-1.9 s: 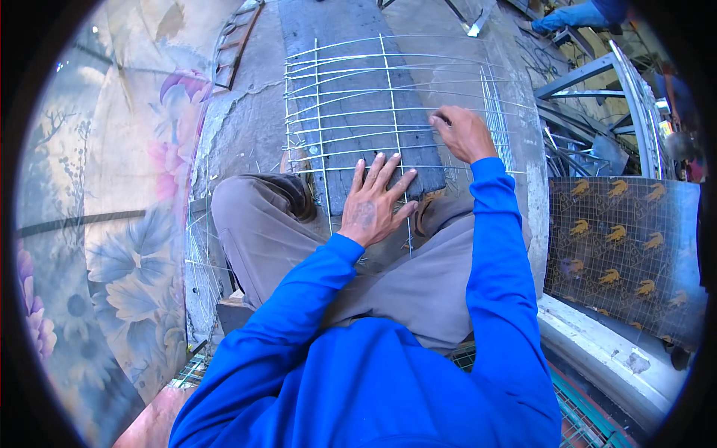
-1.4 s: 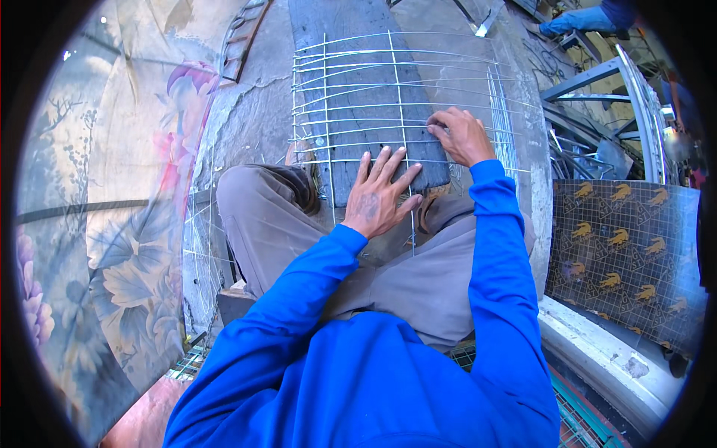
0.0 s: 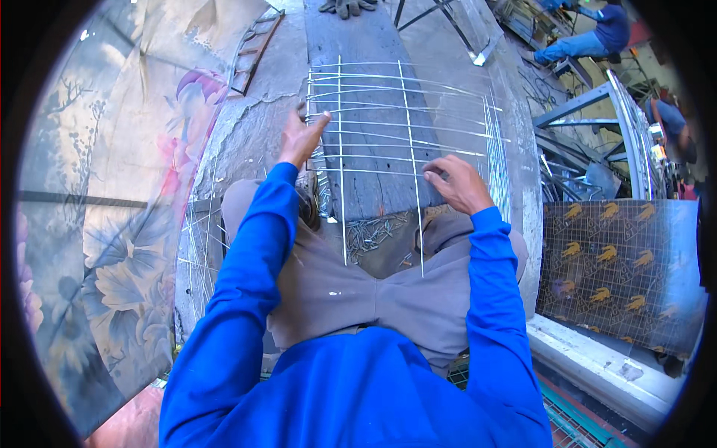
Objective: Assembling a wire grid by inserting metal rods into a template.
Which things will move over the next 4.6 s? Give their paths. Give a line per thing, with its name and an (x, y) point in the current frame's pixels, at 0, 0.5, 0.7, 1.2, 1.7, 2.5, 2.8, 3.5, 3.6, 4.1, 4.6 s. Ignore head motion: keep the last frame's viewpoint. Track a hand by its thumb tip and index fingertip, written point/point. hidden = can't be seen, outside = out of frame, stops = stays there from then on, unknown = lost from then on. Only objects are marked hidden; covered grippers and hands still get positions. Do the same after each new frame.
left hand: (328, 115)/(300, 106) (319, 123)/(324, 129) (318, 122)/(328, 129) (312, 123)/(325, 132) (317, 124)/(326, 133) (308, 130)/(305, 115) (310, 130)/(306, 115) (314, 130)/(307, 120) (315, 130)/(306, 121) (301, 95)/(301, 109) (308, 99)/(309, 108)
right hand: (429, 173)/(428, 170) (425, 121)/(423, 110) (420, 120)/(419, 111) (420, 116)/(421, 117) (418, 113)/(415, 104) (419, 111)/(416, 109) (419, 110)/(416, 108) (418, 110)/(416, 108) (419, 111)/(415, 109) (417, 110)/(414, 108) (418, 100)/(419, 92)

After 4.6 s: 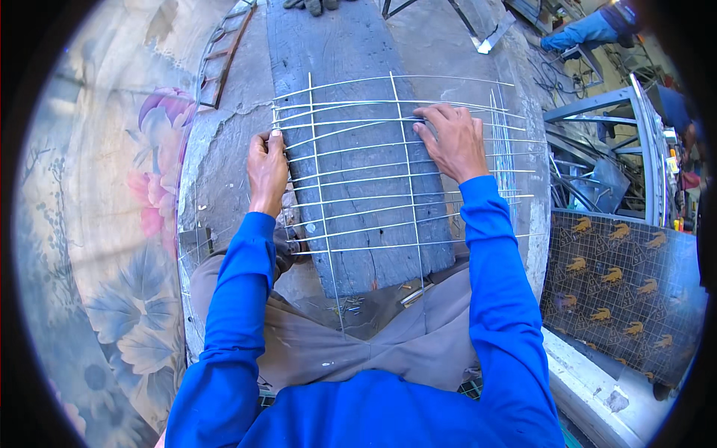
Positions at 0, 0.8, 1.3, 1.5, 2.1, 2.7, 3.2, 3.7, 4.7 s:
left hand: (276, 132)/(280, 140) (277, 155)/(274, 150) (281, 153)/(272, 131) (280, 152)/(269, 131) (281, 156)/(271, 140) (280, 156)/(274, 130) (281, 156)/(275, 128) (279, 154)/(271, 122) (282, 151)/(269, 120)
right hand: (417, 128)/(418, 115) (418, 126)/(425, 120) (419, 124)/(419, 120) (419, 122)/(419, 119) (421, 118)/(421, 113) (420, 121)/(423, 114) (420, 120)/(424, 115) (432, 102)/(432, 93) (410, 115)/(409, 107)

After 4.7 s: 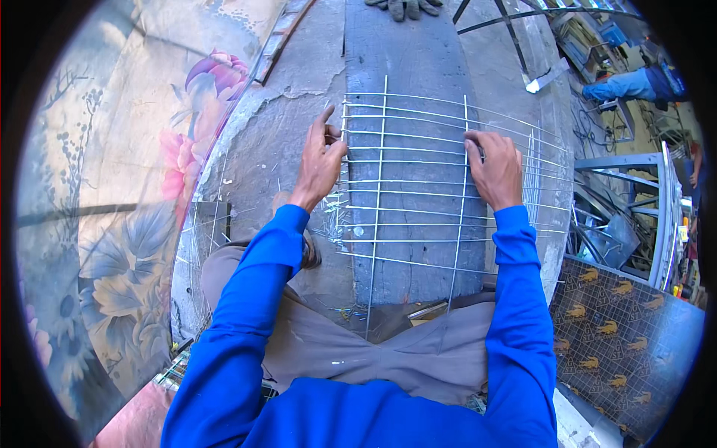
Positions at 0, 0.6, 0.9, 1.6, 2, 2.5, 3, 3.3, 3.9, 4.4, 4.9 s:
left hand: (340, 147)/(331, 112) (348, 147)/(343, 101) (348, 146)/(344, 102) (348, 149)/(338, 120) (346, 149)/(339, 115) (345, 149)/(338, 115) (345, 149)/(338, 115) (345, 149)/(338, 115) (347, 148)/(338, 129) (344, 148)/(334, 129) (339, 145)/(333, 142)
right hand: (471, 144)/(471, 136) (475, 126)/(472, 121) (476, 124)/(473, 120) (474, 132)/(477, 127) (474, 130)/(477, 129) (472, 133)/(476, 131) (448, 135)/(445, 123) (431, 135)/(425, 121) (432, 138)/(432, 130) (477, 143)/(477, 140) (479, 161)/(478, 156)

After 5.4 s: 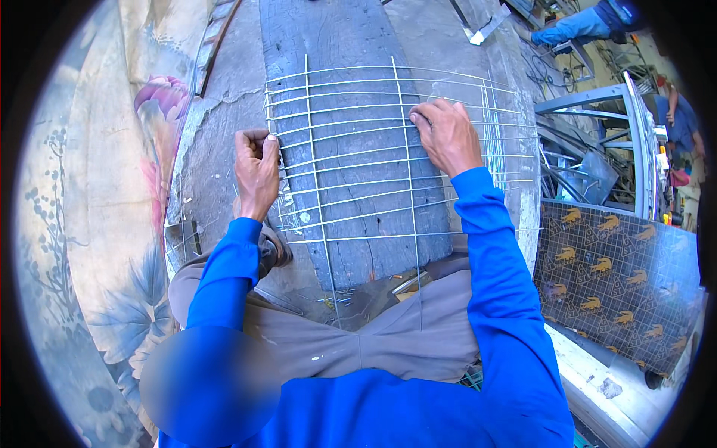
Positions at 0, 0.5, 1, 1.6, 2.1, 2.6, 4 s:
left hand: (273, 137)/(268, 137) (273, 139)/(257, 109) (278, 141)/(264, 107) (278, 140)/(266, 107) (279, 138)/(267, 105) (277, 137)/(263, 111) (286, 144)/(269, 136)
right hand: (416, 117)/(416, 116) (413, 98)/(414, 94) (387, 99)/(384, 93) (386, 97)/(384, 93) (386, 98)/(382, 93) (383, 98)/(381, 94) (388, 107)/(387, 97)

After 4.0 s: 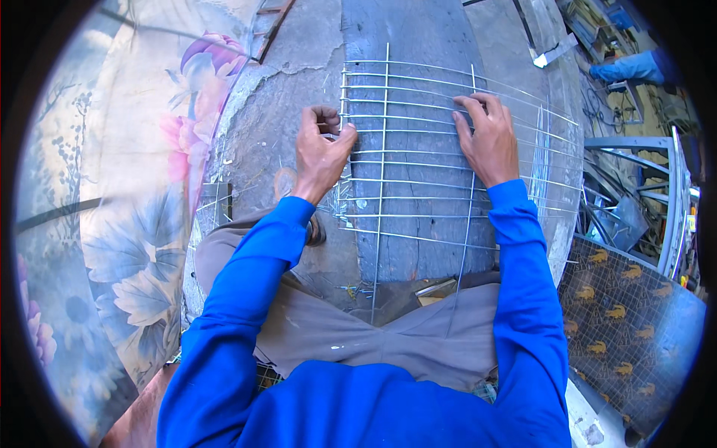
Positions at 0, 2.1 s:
left hand: (351, 126)/(333, 115) (338, 136)/(331, 133)
right hand: (460, 113)/(461, 102) (479, 146)/(485, 135)

